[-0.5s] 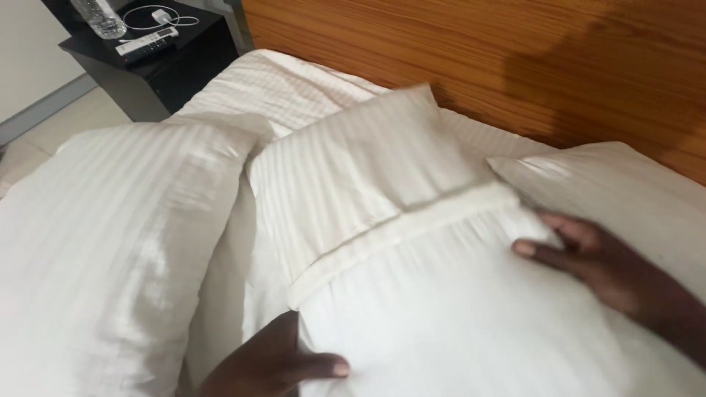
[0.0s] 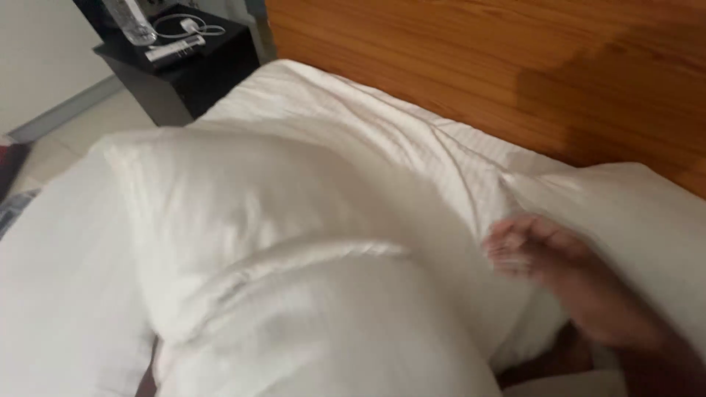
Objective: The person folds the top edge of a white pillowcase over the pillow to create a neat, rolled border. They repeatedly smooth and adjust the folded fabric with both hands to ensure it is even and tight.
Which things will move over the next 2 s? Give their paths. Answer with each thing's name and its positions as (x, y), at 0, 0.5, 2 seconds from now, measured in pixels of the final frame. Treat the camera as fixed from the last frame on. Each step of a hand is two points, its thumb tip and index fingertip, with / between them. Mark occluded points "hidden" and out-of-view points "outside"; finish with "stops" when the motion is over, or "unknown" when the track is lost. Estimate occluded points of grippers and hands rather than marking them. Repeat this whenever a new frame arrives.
white pillow partly in a striped pillowcase: (397, 259) (364, 259) (409, 269)
right hand: (522, 231)/(502, 228) (487, 266)/(501, 261) (496, 253)/(490, 252)

